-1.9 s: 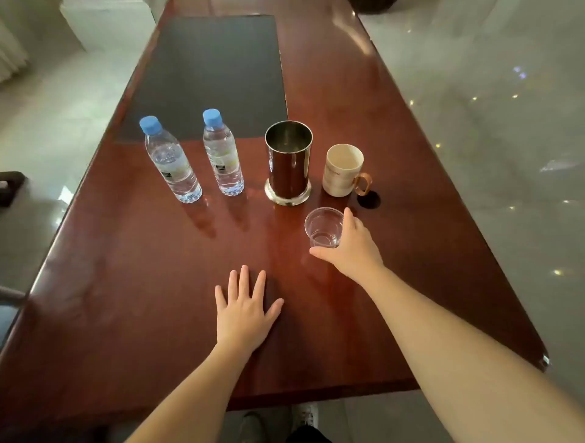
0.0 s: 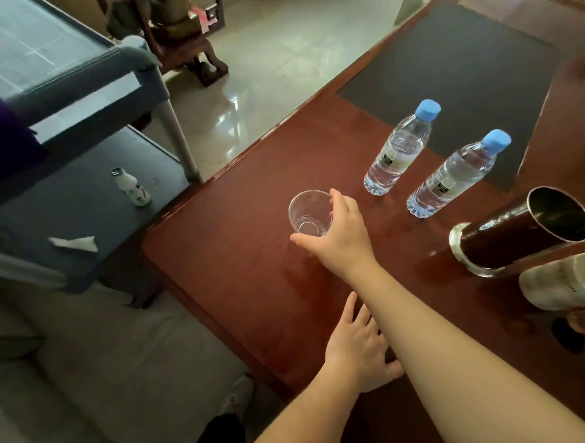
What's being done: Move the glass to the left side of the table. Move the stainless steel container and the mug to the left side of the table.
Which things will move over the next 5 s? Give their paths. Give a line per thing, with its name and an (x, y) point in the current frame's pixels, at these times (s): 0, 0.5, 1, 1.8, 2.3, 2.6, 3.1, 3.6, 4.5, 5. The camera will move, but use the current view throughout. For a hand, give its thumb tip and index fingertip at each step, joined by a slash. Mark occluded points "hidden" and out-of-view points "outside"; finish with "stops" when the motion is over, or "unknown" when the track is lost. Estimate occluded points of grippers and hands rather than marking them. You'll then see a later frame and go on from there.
clear plastic cup: (310, 215) (283, 216) stops
stainless steel container: (512, 233) (512, 233) (512, 233) (512, 233) (512, 233) (518, 229) (528, 227) (530, 228) (534, 227) (450, 165)
cream mug with brown handle: (556, 282) (556, 282) (556, 282) (556, 282) (556, 282) (556, 282) (565, 282) (578, 286) outside (508, 241)
left hand: (405, 352)/(401, 307) outside/(456, 435) (436, 376)/(413, 335) (463, 336)/(427, 284) (535, 274)/(489, 204) (544, 269)/(515, 205) (545, 262)/(541, 206) (545, 261)/(543, 207) (556, 266)/(544, 194) (486, 211)/(440, 114)
right hand: (291, 236)/(331, 188) (268, 240)/(308, 187) (411, 250)/(464, 218) outside outside (576, 293)/outside (583, 314)/(582, 325) outside/(569, 326) outside (527, 279)/(539, 298)

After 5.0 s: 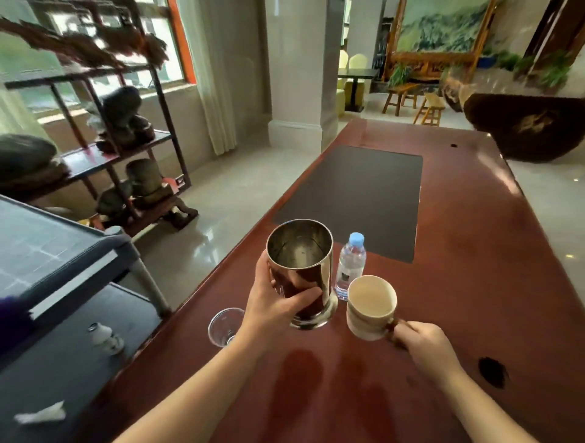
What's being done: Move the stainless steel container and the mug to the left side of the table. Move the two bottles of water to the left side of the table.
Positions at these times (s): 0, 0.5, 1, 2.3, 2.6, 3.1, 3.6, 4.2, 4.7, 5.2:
stainless steel container: (303, 271) (144, 267) (105, 310) (140, 350) (140, 350) (140, 350) (136, 345) stops
cream mug with brown handle: (371, 307) (265, 272) (213, 266) (193, 306) stops
left hand: (320, 295)/(285, 246) (162, 283)/(119, 251) (124, 325)/(75, 295) (163, 364)/(109, 349) (163, 365)/(113, 352) (162, 366)/(110, 350) (145, 391)/(129, 385) (267, 348)/(258, 328) (306, 278)/(287, 259) (327, 265)/(295, 244)
right hand: (392, 331)/(404, 344) (286, 290)/(283, 300) (235, 280)/(230, 286) (213, 308)/(212, 314) (214, 309)/(218, 316) (229, 304)/(221, 300) (238, 293)/(241, 288) (330, 317)/(331, 302) (376, 306)/(383, 293) (343, 270)/(370, 256)

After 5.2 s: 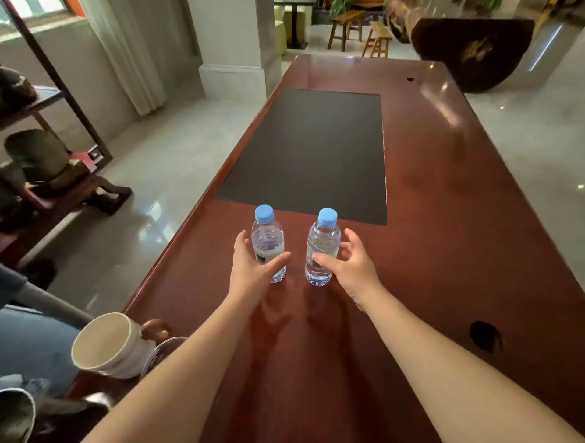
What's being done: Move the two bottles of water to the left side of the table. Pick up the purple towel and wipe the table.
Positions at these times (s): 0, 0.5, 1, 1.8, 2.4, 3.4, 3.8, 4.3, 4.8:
water bottle with blue cap: (268, 243) (270, 238) (222, 236) (142, 263) (154, 268) (141, 267) (149, 273) stops
water bottle with blue cap: (323, 248) (314, 244) (312, 247) (205, 236) (171, 238) (177, 234) stops
left hand: (290, 255)/(246, 230) (287, 241)/(261, 228) (242, 234)/(212, 224) (155, 261)/(121, 264) (166, 265)/(129, 270) (144, 266)/(93, 266) (59, 330)/(24, 309) outside outside
right hand: (312, 258)/(342, 231) (304, 250)/(320, 233) (307, 254)/(318, 237) (196, 242)/(210, 221) (157, 245)/(173, 224) (189, 245)/(214, 223) (148, 264)/(164, 241) outside outside

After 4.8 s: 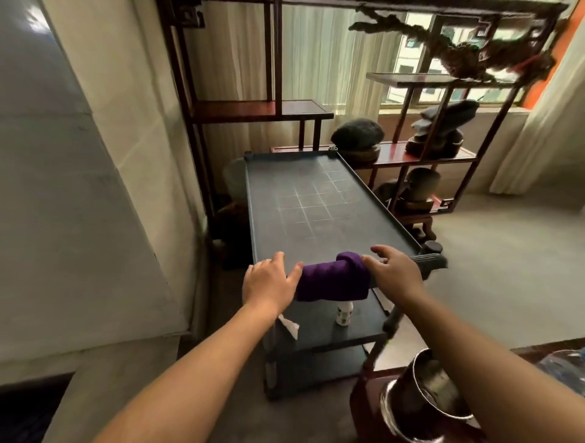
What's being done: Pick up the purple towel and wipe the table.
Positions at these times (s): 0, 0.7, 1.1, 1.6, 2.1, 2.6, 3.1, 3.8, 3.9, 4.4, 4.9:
purple towel: (333, 279) (336, 283) (335, 269) (330, 265) (349, 232) (433, 276) outside outside outside hidden hidden
left hand: (300, 261)/(281, 256) (322, 267)/(313, 275) (317, 237)/(323, 229) (326, 222)/(335, 213) (339, 205)/(347, 216) (428, 216)/(447, 238) outside outside outside outside outside
right hand: (361, 254)/(369, 247) (340, 246)/(339, 235) (356, 247)/(349, 229) (333, 249)/(326, 239) (358, 208)/(347, 207) (470, 220)/(444, 230) outside unknown

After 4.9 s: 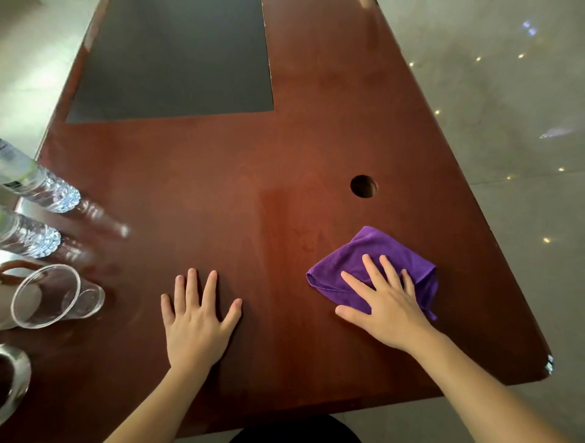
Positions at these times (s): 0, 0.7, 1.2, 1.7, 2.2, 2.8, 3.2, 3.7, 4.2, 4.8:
purple towel: (373, 272) (376, 284) (362, 239) (264, 242) (427, 256) (392, 246) (248, 239) (341, 253) (358, 224) (196, 181)
left hand: (236, 301)/(210, 274) (236, 301)/(210, 275) (236, 303)/(210, 276) (236, 300)/(210, 274) (235, 303)/(208, 275) (237, 303)/(211, 278) (236, 301)/(211, 275) (237, 303)/(211, 277) (235, 295)/(215, 283) (223, 286)/(211, 276)
right hand: (341, 305)/(344, 268) (340, 288)/(370, 262) (346, 215)/(362, 213) (234, 251)/(239, 230) (398, 247)/(412, 235) (362, 221)/(382, 217) (218, 251)/(224, 230) (315, 263)/(321, 243) (351, 213)/(365, 214) (174, 195)/(171, 177)

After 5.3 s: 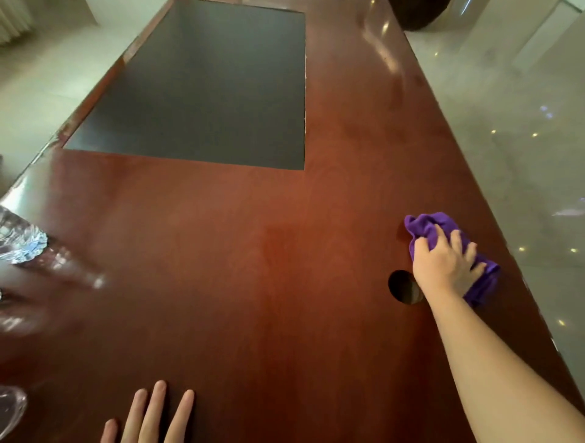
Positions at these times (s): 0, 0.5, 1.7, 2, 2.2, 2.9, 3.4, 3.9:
clear plastic cup: (10, 409) (10, 409) (10, 409) (10, 409) (10, 409) (10, 409) (10, 409) outside
purple towel: (450, 254) (391, 236) (329, 375) outside outside outside outside outside
left hand: (204, 426)/(185, 394) (204, 421)/(184, 394) (217, 442)/(190, 398) outside/(191, 401) outside/(188, 394) outside/(165, 427) outside outside
right hand: (422, 239)/(435, 230) (367, 216)/(383, 210) (287, 382)/(294, 343) outside/(320, 440) outside outside outside outside

